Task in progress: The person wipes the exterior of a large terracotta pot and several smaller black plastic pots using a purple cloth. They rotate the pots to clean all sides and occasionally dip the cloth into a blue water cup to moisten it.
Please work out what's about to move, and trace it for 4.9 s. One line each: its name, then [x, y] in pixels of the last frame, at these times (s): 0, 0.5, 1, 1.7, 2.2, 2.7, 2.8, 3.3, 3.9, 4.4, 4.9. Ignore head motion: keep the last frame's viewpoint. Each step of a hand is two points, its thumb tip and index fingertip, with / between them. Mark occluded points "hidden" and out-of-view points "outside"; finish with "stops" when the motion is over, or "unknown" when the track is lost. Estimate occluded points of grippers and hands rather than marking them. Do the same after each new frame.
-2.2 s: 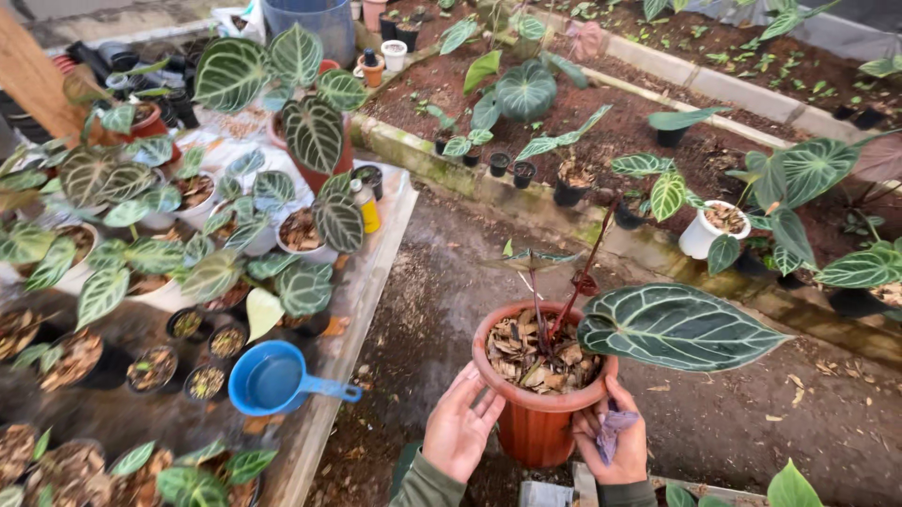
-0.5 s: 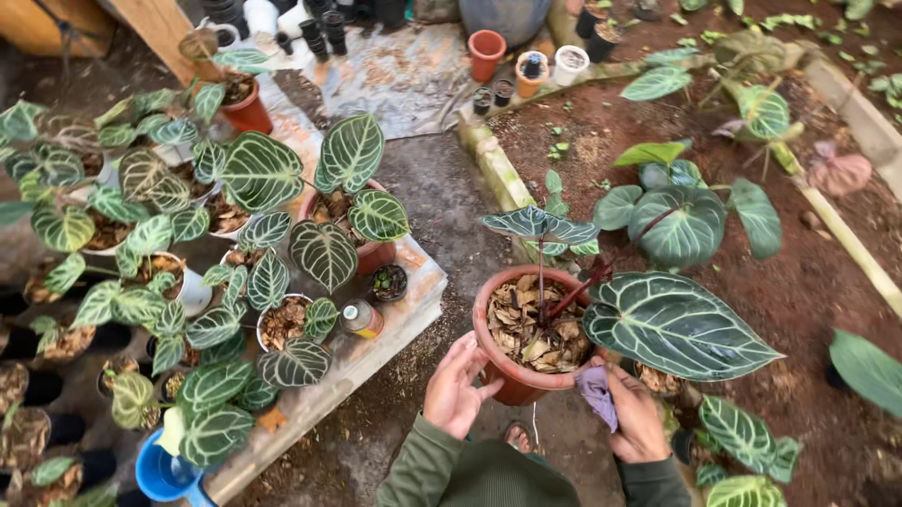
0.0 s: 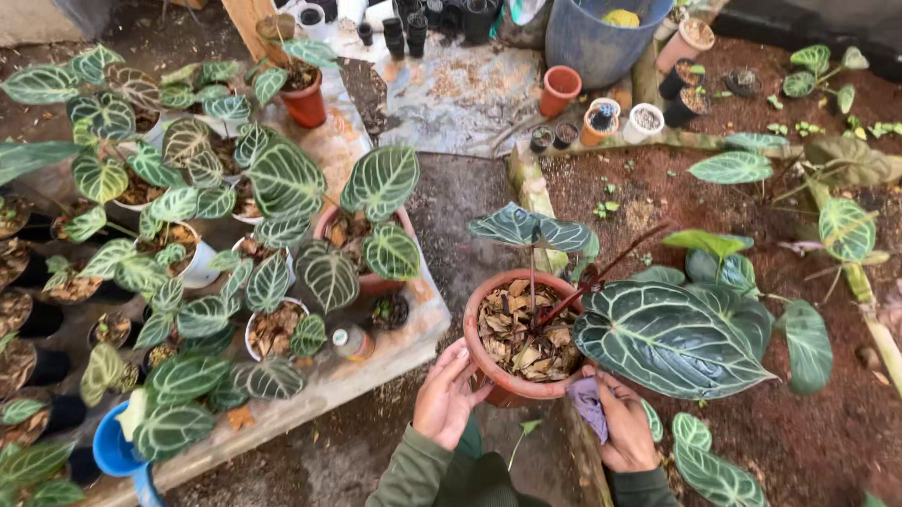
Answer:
large terracotta pot with veined-leaf plant: [528, 338] [514, 230] [476, 154] [414, 112] [353, 122] [329, 137] [325, 138] [320, 156] [313, 159] [307, 164] [307, 164]
purple cloth: [588, 404] [582, 283] [542, 179] [477, 103] [404, 86] [361, 92] [356, 92] [340, 110] [337, 117] [358, 111] [425, 189]
left hand: [461, 351]/[472, 334] [462, 254]/[464, 242] [450, 175]/[442, 172] [417, 130]/[402, 141] [371, 125]/[358, 151] [339, 132]/[335, 160] [333, 135]/[332, 158] [316, 160]/[320, 171] [311, 161]/[314, 175] [375, 198]/[388, 204] [448, 266]/[445, 282]
right hand: [599, 375]/[585, 365] [588, 260]/[576, 259] [539, 158]/[527, 163] [456, 83]/[446, 84] [376, 75]/[365, 79] [331, 93]/[321, 101] [325, 94]/[315, 104] [310, 117]/[297, 128] [309, 123]/[300, 135] [320, 108]/[334, 131] [417, 205]/[421, 218]

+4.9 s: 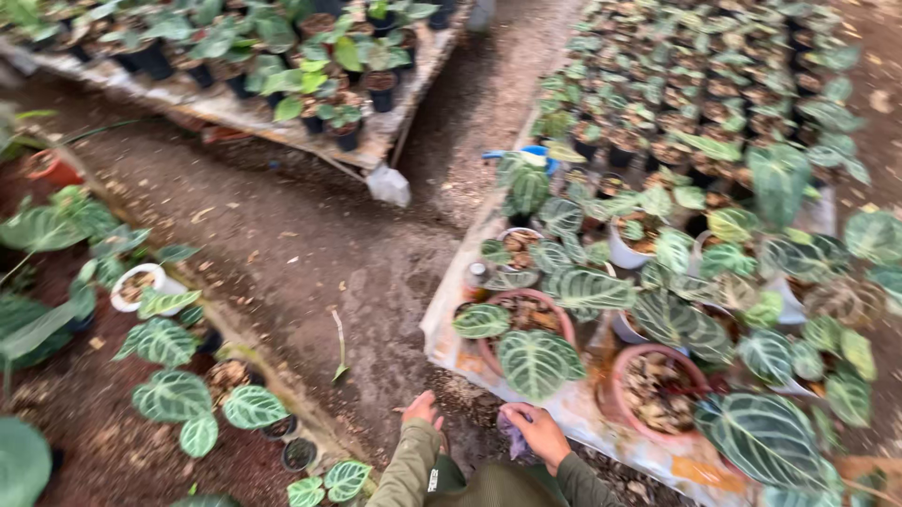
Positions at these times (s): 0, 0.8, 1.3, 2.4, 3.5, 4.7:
purple cloth: [513, 432] [322, 343] [325, 232] [364, 144] [445, 95] [443, 53]
left hand: [435, 373]/[434, 371] [317, 331]/[321, 322] [303, 238]/[314, 235] [348, 151]/[356, 152] [404, 109]/[411, 112] [395, 69]/[402, 74]
right hand: [501, 403]/[494, 404] [332, 342]/[327, 328] [327, 245]/[324, 227] [358, 144]/[366, 141] [441, 95]/[448, 95] [440, 50]/[448, 50]

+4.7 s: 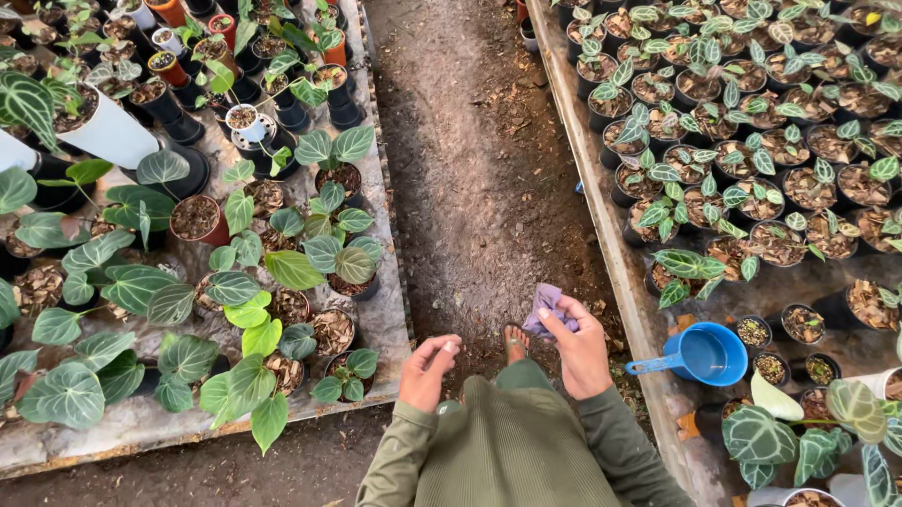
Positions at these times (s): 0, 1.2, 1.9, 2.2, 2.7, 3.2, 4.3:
purple cloth: [547, 311] [592, 198] [635, 186] [632, 217] [666, 308] [700, 360] [699, 358]
small black plastic pot with seedling: [729, 261] [729, 261] [729, 261] [729, 261] [729, 261] [729, 261] [755, 272]
left hand: [450, 347]/[457, 340] [535, 192]/[541, 191] [586, 153]/[591, 158] [609, 164]/[612, 170] [703, 216]/[719, 215] [733, 297]/[796, 260] [740, 295]/[803, 259]
right hand: [545, 313]/[544, 296] [589, 196]/[591, 187] [631, 183]/[643, 182] [631, 213]/[642, 219] [667, 305]/[678, 315] [697, 355]/[715, 367] [697, 354]/[708, 362]

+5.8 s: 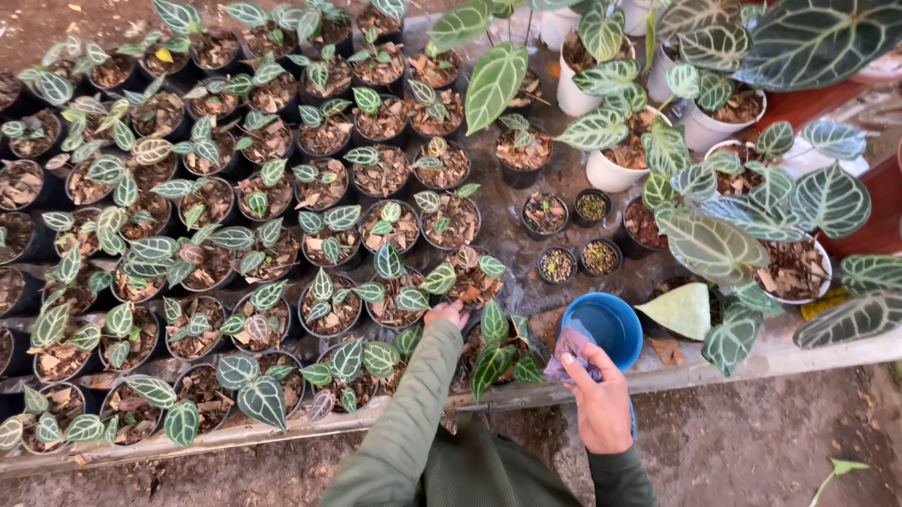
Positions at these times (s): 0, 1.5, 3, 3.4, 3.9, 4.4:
purple cloth: [571, 352] [535, 389] outside outside outside outside
small black plastic pot with seedling: [471, 283] [478, 341] outside outside outside outside
left hand: [465, 283]/[458, 282] [438, 342]/[440, 342] outside outside outside/[411, 506] outside
right hand: [568, 359]/[571, 345] [534, 392]/[542, 373] outside outside outside outside

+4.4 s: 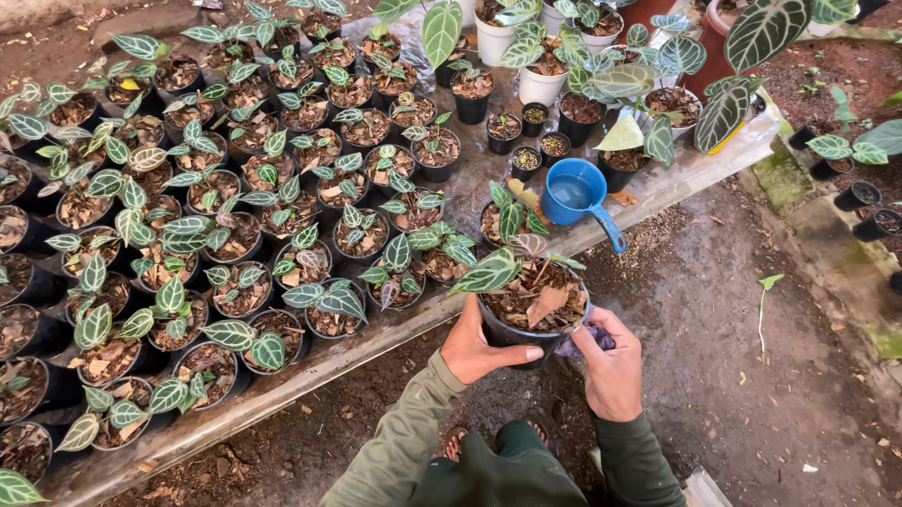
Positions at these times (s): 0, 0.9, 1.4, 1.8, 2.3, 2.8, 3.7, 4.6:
purple cloth: [585, 339] [613, 232] [586, 184] [558, 191] [557, 196] [584, 189] [626, 201] [525, 317]
small black plastic pot with seedling: [533, 303] [558, 242] [547, 250] [532, 257] [541, 244] [555, 222] [547, 206] [474, 278]
left hand: [536, 353]/[507, 275] [562, 300]/[528, 235] [576, 295]/[519, 243] [569, 292]/[497, 251] [576, 275]/[506, 238] [585, 259]/[523, 214] [563, 240]/[523, 195] [497, 318]/[439, 255]
right hand: [575, 326]/[575, 309] [611, 235]/[601, 221] [573, 169]/[574, 157] [540, 173]/[544, 176] [540, 185]/[528, 186] [582, 193]/[561, 177] [624, 199]/[618, 180] [531, 318]/[526, 305]

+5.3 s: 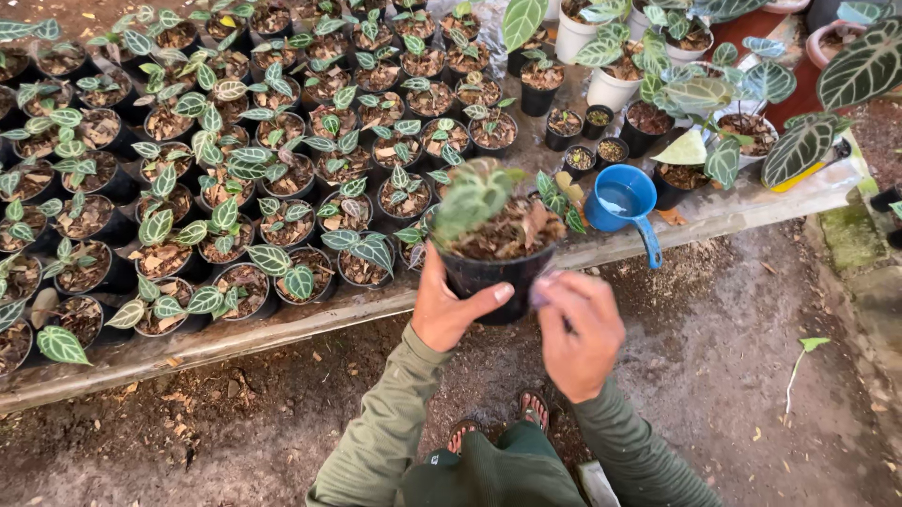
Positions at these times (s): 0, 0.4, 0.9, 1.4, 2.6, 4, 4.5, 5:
purple cloth: [547, 293] [570, 272] [572, 276] [586, 276] [576, 283] [597, 256] [591, 273] [642, 197]
small black plastic pot with seedling: [493, 251] [493, 244] [491, 241] [501, 253] [507, 258] [526, 216] [556, 164] [566, 157]
left hand: [506, 290]/[469, 218] [501, 282]/[465, 209] [502, 284]/[465, 211] [497, 297]/[471, 223] [490, 301]/[470, 216] [538, 259]/[489, 176] [576, 197]/[527, 125] [586, 189]/[535, 128]
right hand: [547, 297]/[547, 284] [565, 274]/[572, 255] [562, 276]/[567, 258] [577, 283]/[585, 265] [576, 274]/[590, 259] [584, 248]/[598, 232] [590, 279]/[580, 268] [629, 191]/[628, 186]

